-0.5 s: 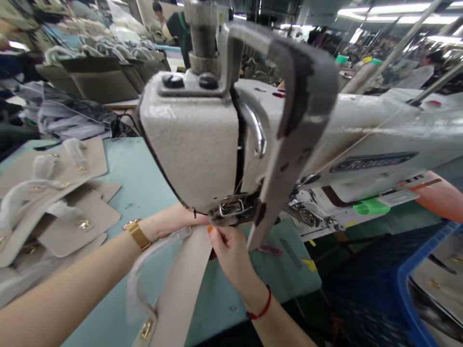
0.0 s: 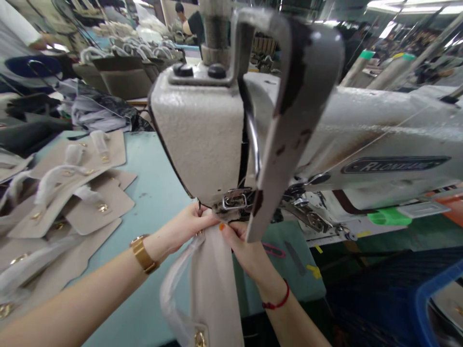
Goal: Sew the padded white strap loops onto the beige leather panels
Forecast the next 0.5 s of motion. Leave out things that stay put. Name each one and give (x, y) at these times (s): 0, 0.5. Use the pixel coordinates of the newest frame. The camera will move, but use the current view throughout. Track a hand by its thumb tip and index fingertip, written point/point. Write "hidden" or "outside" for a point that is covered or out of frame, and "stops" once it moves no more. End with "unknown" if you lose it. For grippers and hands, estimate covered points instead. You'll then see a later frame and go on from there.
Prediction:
left hand: (225, 216)/(227, 213) (212, 214)/(216, 209)

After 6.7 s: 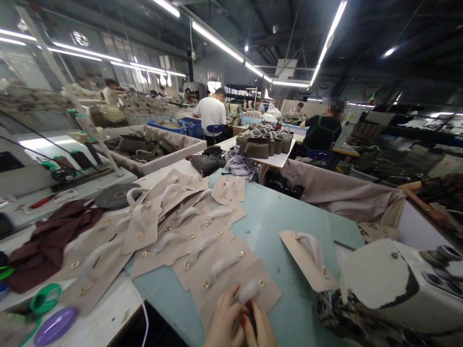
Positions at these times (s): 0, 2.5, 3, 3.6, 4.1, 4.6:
beige leather panel with white strap loop: (245, 297) (237, 275) (239, 283) stops
beige leather panel with white strap loop: (142, 224) (156, 198) (303, 344) outside outside (274, 345)
beige leather panel with white strap loop: hidden hidden (257, 320) (247, 311) (251, 321) (251, 321)
left hand: (236, 322)/(244, 306) (174, 190)/(165, 194) outside (279, 283)/(275, 295) outside outside/(272, 328)
right hand: (246, 311)/(245, 298) (234, 280)/(229, 275) outside/(299, 344) outside outside outside

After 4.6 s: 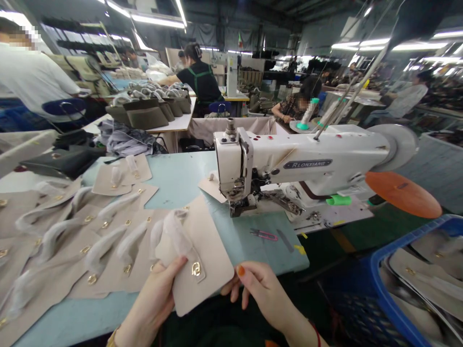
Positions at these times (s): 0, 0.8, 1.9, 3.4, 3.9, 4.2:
beige leather panel with white strap loop: (190, 251) (207, 197) (206, 195) (201, 225) (204, 230) (206, 231)
left hand: (192, 254)/(189, 243) (213, 199)/(212, 196) (216, 206)/(213, 220) (232, 219)/(233, 240) (236, 222)/(239, 244) (244, 237)/(249, 257)
right hand: (237, 266)/(226, 288) (231, 207)/(229, 220) (230, 205)/(222, 218) (232, 208)/(236, 222) (234, 209)/(240, 222) (244, 214)/(244, 224)

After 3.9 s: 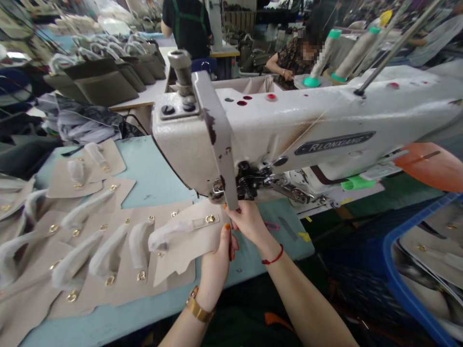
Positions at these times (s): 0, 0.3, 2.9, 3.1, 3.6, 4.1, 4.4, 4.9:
beige leather panel with white strap loop: (187, 241) (191, 239) (183, 231) (182, 233) (175, 233) (170, 231) (173, 232) (174, 231)
left hand: (228, 224)/(234, 250) (239, 243)/(248, 263) (199, 210)/(201, 216) (201, 204)/(203, 216) (214, 221)/(222, 204) (213, 220)/(220, 206) (213, 220)/(211, 210) (213, 220)/(213, 207)
right hand: (226, 206)/(234, 223) (239, 210)/(239, 222) (220, 215)/(216, 220) (223, 217)/(221, 226) (221, 216)/(213, 217) (220, 213)/(213, 217) (221, 217)/(215, 224) (227, 220)/(219, 229)

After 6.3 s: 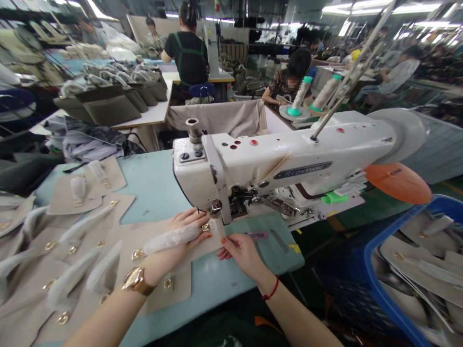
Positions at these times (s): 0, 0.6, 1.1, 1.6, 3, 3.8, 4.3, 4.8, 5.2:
beige leather panel with white strap loop: (172, 246) (172, 237) (174, 228) (174, 222) (174, 228) (178, 249) (184, 244) (185, 263) (211, 274)
right hand: (223, 238)/(219, 250) (221, 232)/(218, 246) (218, 224)/(217, 237) (217, 215)/(214, 230) (220, 234)/(215, 246) (221, 236)/(222, 250) (219, 228)/(209, 229) (209, 226)/(212, 240) (216, 227)/(223, 241)

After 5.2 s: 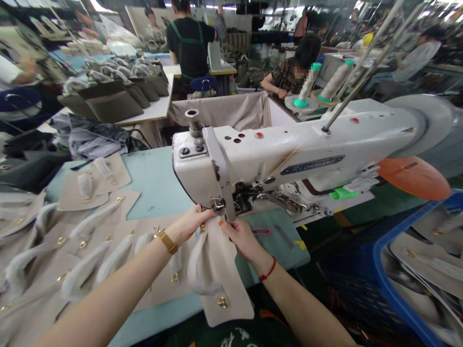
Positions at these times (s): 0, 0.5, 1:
beige leather panel with white strap loop: (216, 270) (227, 260) (222, 270)
left hand: (221, 212)/(222, 212) (210, 213)/(213, 210) (224, 249)/(221, 230)
right hand: (220, 223)/(227, 237) (227, 230)/(235, 239) (227, 245)/(233, 257)

